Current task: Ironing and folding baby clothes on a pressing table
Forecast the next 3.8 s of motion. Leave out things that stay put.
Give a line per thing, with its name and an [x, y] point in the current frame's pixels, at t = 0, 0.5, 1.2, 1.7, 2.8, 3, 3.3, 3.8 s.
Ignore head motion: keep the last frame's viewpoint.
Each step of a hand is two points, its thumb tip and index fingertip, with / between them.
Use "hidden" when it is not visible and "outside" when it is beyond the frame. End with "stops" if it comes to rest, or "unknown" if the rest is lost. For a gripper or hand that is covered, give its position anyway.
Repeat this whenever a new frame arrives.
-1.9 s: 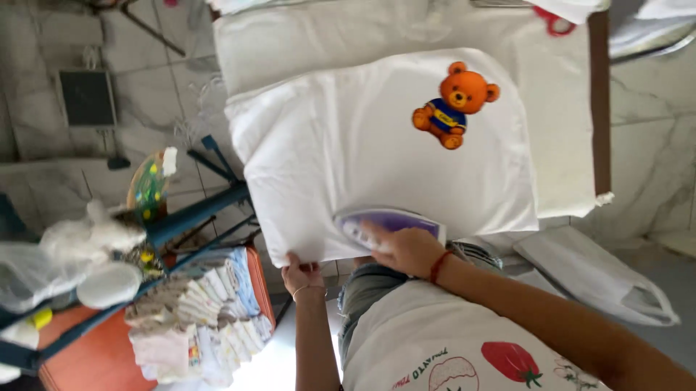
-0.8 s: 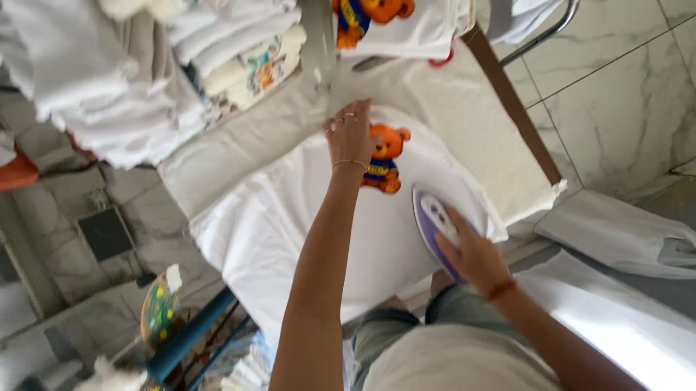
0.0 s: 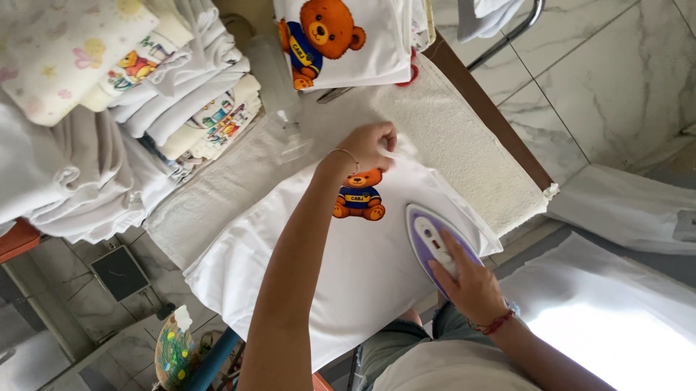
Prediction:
purple and white iron: [440, 249] [408, 194] [365, 198] [323, 220] [309, 339] [301, 285] [316, 214] [234, 268]
white baby cloth with teddy bear print: [343, 255] [340, 245] [332, 248] [332, 248] [344, 238] [342, 239] [334, 245] [341, 245]
left hand: [387, 163]/[388, 152] [386, 118]/[385, 111] [298, 284]/[271, 274] [281, 301]/[256, 293] [210, 246]/[207, 247] [206, 250]/[204, 251] [194, 257]/[196, 263] [198, 254]/[199, 256]
right hand: [436, 266]/[444, 231] [392, 194]/[406, 165] [354, 200]/[365, 168] [311, 228]/[310, 199] [319, 365]/[292, 359] [310, 311]/[303, 296] [303, 218]/[297, 188] [231, 274]/[215, 255]

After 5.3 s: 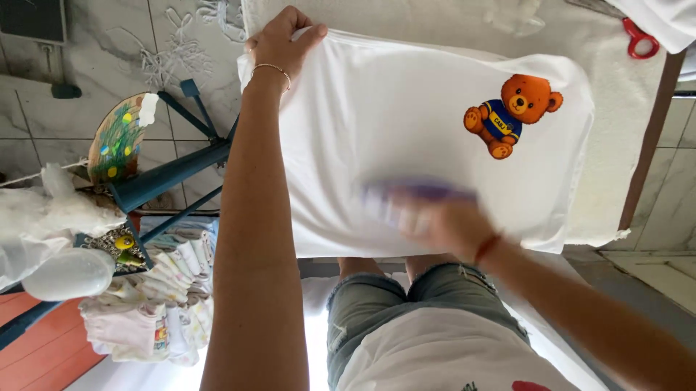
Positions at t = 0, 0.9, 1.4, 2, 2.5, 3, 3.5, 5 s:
purple and white iron: [419, 206] [381, 171] [518, 235] [557, 189] [647, 224] [646, 201] stops
white baby cloth with teddy bear print: [419, 147] [431, 150] [425, 160] [415, 154] [479, 205] [493, 267] [636, 377] [432, 149]
left hand: [321, 28]/[310, 37] [329, 23]/[318, 30] [333, 28]/[316, 32] [324, 46]/[307, 39] [350, 146]/[307, 150] outside unknown
right hand: [406, 225]/[396, 192] [378, 170]/[394, 136] [533, 244]/[542, 228] [581, 190]/[595, 167] [691, 231]/outside [572, 261]/[562, 258] outside/[639, 255] [517, 250]/[525, 249]

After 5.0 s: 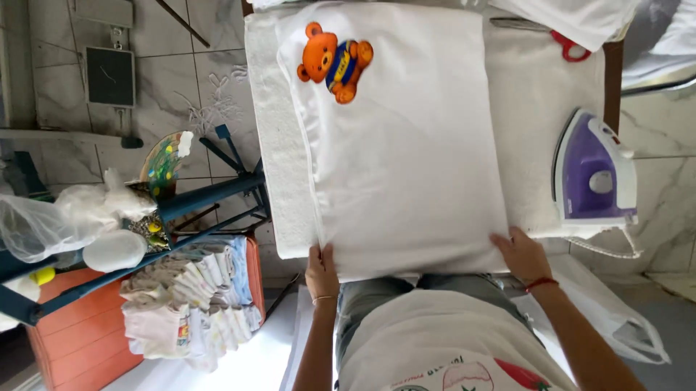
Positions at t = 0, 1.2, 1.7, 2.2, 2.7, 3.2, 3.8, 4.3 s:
purple and white iron: [594, 174] [404, 111] [438, 152] [453, 224] [377, 157] [346, 131] [389, 209] [343, 125]
white baby cloth with teddy bear print: [402, 147] [388, 133] [385, 124] [379, 120] [385, 124] [391, 130] [388, 123] [396, 116]
left hand: [329, 245]/[326, 253] [310, 185]/[301, 190] [306, 183]/[298, 188] [304, 183]/[296, 189] [313, 204]/[303, 210] [323, 241]/[315, 250] [305, 153]/[304, 159] [292, 69]/[282, 81]
right hand: [491, 232]/[503, 234] [386, 111]/[390, 86] [437, 163]/[429, 147] [442, 244]/[428, 223] [357, 167]/[353, 136] [327, 144]/[329, 115] [374, 229]/[365, 202] [327, 106]/[348, 80]

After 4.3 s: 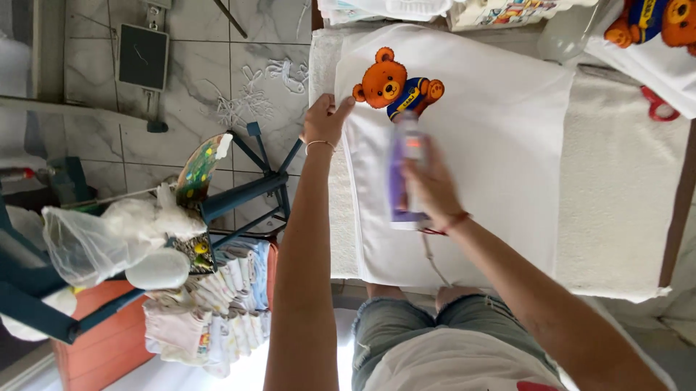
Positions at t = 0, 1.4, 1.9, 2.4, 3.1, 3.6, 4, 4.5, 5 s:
purple and white iron: [409, 174] [386, 161] [454, 242] [639, 250] [650, 238] stops
white baby cloth with teddy bear print: [457, 163] [457, 162] [444, 171] [462, 175] [448, 174] [545, 196] [498, 176] [466, 189] [468, 186]
left hand: [355, 102]/[340, 110] [346, 96]/[337, 104] [343, 100]/[332, 102] [378, 273]/[369, 266] [383, 301]/[374, 299] [350, 248]/[344, 249] [379, 214]/[369, 235] [386, 273]/[373, 278] [390, 158]/[375, 158]
right hand: [405, 161]/[426, 132] [368, 163]/[385, 130] [440, 257]/[448, 223] [658, 246]/[671, 225] [542, 309]/[545, 301] outside [647, 183]/[640, 183] [554, 276]/[568, 273] [560, 144]/[560, 158]

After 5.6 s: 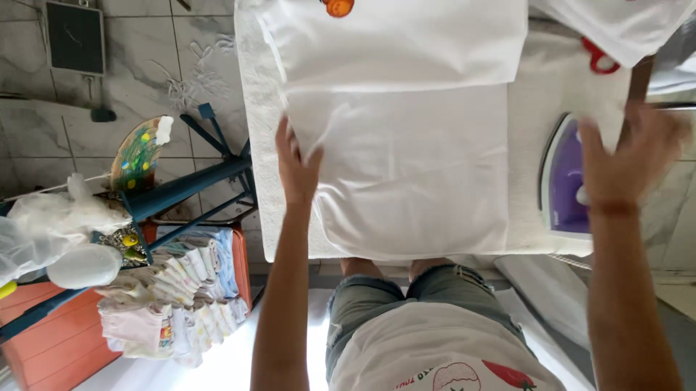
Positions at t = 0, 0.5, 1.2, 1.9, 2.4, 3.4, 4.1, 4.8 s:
purple and white iron: [571, 179] [525, 163] [465, 183] [458, 177] [389, 229] [487, 155] [488, 142] [495, 178]
white baby cloth with teddy bear print: [405, 125] [399, 124] [402, 124] [400, 127] [400, 131] [389, 127] [387, 116] [393, 120]
left hand: [317, 146]/[285, 116] [325, 201]/[317, 201] [333, 237]/[325, 246] [332, 233]/[322, 231] [322, 241]/[315, 246] [303, 155]/[296, 153] [312, 145]/[301, 148] [312, 147]/[304, 149]
right hand: [577, 121]/[617, 112] [525, 163]/[538, 127] [456, 200]/[456, 174] [430, 194]/[435, 164] [375, 257]/[350, 239] [478, 153]/[497, 126] [499, 131]/[525, 111] [506, 164]/[528, 143]

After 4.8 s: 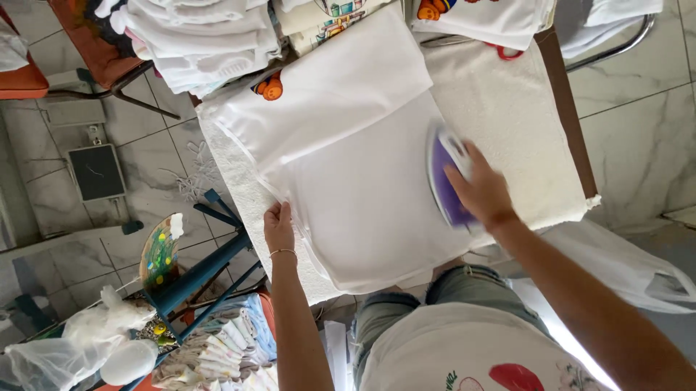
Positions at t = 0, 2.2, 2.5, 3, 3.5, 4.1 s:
purple and white iron: [454, 177] [536, 140] stops
white baby cloth with teddy bear print: [348, 157] [378, 211] [383, 208] [377, 205] [365, 199] [357, 211]
left hand: [287, 203]/[283, 206] [325, 325]/[326, 320] [331, 324]/[329, 325] [320, 265]/[308, 270] [280, 199]/[269, 200] [307, 306]/[305, 312]
right hand: [439, 168]/[457, 143] [493, 258]/[489, 254] [490, 251]/[496, 246] [422, 146]/[443, 129] [404, 96]/[412, 94] [489, 171]/[487, 150]

